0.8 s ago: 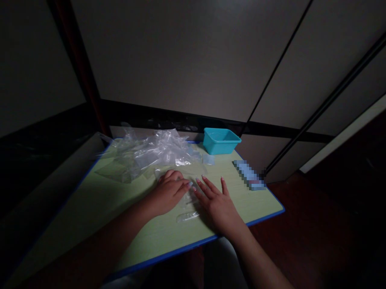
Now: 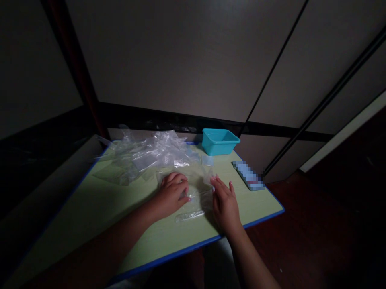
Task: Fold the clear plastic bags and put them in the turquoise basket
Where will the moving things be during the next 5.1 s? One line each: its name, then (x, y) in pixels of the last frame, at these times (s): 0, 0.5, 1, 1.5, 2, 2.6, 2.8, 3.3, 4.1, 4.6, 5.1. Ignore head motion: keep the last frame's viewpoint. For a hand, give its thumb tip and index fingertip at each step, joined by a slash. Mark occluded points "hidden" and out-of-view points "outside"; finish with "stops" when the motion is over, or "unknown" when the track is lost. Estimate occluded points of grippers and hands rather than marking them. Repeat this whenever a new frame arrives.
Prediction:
left hand: (188, 199)/(187, 195) (189, 200)/(189, 203) (191, 208)/(198, 199) (189, 205)/(198, 205) (187, 199)/(199, 183) (191, 190)/(197, 178) (194, 187)/(197, 179) (191, 182)/(196, 180) (193, 181)/(197, 186) (193, 182)/(196, 189) (194, 183)/(197, 191)
right hand: (215, 194)/(209, 180) (215, 195)/(209, 178) (214, 195)/(208, 180) (213, 204)/(199, 189) (208, 220)/(193, 207) (208, 218)/(193, 206) (211, 216)/(198, 203) (214, 215)/(202, 198) (208, 223)/(194, 205) (215, 206)/(209, 189) (208, 214)/(200, 195)

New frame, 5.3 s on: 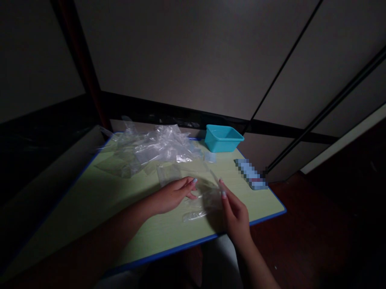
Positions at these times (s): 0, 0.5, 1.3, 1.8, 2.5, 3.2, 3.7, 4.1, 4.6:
clear plastic bag: (203, 201) (208, 201) (197, 203) (196, 203) (196, 204) (199, 203) (198, 201) (201, 199) (202, 201)
left hand: (196, 182)/(198, 189) (196, 182)/(198, 190) (195, 179)/(198, 182) (195, 177)/(198, 179) (191, 188)/(189, 170) (197, 206)/(200, 178) (195, 208)/(200, 187) (197, 210)/(201, 186) unknown
right hand: (224, 196)/(221, 182) (235, 188)/(239, 177) (202, 220)/(188, 201) (198, 224)/(186, 206) (190, 236)/(184, 207) (190, 237)/(195, 194) (194, 225)/(197, 190) (208, 211)/(210, 185) (212, 209)/(215, 186)

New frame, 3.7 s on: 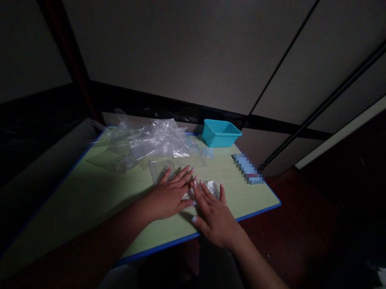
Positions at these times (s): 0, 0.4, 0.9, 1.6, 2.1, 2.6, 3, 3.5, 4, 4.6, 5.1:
clear plastic bag: (195, 195) (198, 194) (199, 195) (194, 195) (200, 191) (198, 193) (204, 196) (204, 192) (208, 191) stops
right hand: (191, 219)/(194, 185) (205, 205)/(207, 180) (209, 203)/(212, 181) (202, 196)/(204, 176) (204, 194)/(207, 175) (206, 202)/(203, 177) (207, 191)/(207, 173) (214, 187)/(210, 171) (242, 174)/(233, 174) (233, 178)/(224, 180) (227, 176)/(218, 178)

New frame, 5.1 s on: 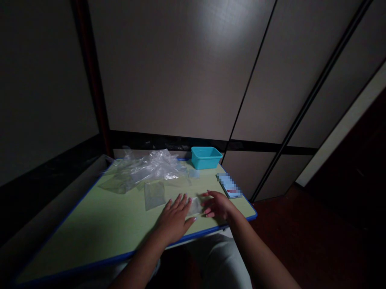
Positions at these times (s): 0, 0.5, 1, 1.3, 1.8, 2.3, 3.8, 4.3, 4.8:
clear plastic bag: (194, 207) (194, 207) (185, 197) (167, 184) (166, 191) (169, 193) (174, 192) stops
right hand: (207, 192)/(201, 195) (202, 196)/(196, 200) (196, 184)/(192, 193) (192, 161)/(188, 167) (179, 172)/(176, 177) (174, 183)/(174, 188) (177, 183)/(178, 188) (177, 178)/(179, 186) (180, 174)/(180, 182)

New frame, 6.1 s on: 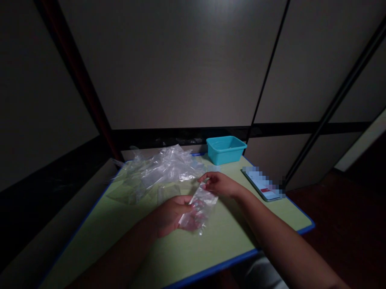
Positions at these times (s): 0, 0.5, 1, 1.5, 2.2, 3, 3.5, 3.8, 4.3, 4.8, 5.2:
clear plastic bag: (198, 209) (219, 209) (219, 212) (218, 211) (218, 210) (220, 210) (219, 210) (219, 208) (218, 209) (223, 207) (225, 204)
left hand: (200, 209)/(201, 204) (196, 199)/(199, 195) (208, 229)/(217, 220) (210, 250)/(218, 228) (212, 248)/(223, 223) (210, 246)/(220, 223) (211, 248)/(224, 219) (212, 250)/(225, 227) (209, 224)/(214, 221) (222, 226)/(223, 213) (221, 237)/(228, 218)
right hand: (201, 189)/(200, 184) (224, 194)/(222, 188) (232, 207)/(228, 201) (231, 226)/(227, 226) (232, 221)/(228, 222) (232, 223)/(222, 215) (233, 223)/(225, 221) (233, 204)/(233, 208) (231, 215)/(230, 215) (233, 192)/(233, 195) (232, 192)/(233, 195)

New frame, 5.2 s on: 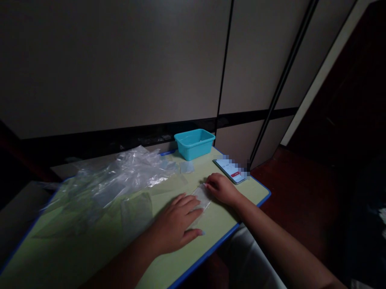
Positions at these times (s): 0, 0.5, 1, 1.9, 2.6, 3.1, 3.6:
clear plastic bag: (200, 199) (199, 201) (198, 201) (198, 198) (197, 201) (197, 201) (192, 204)
right hand: (206, 186)/(207, 188) (207, 182)/(212, 186) (200, 187)/(208, 194) (200, 199)/(196, 192) (199, 203)/(190, 192) (200, 203)/(191, 188) (196, 210)/(186, 193)

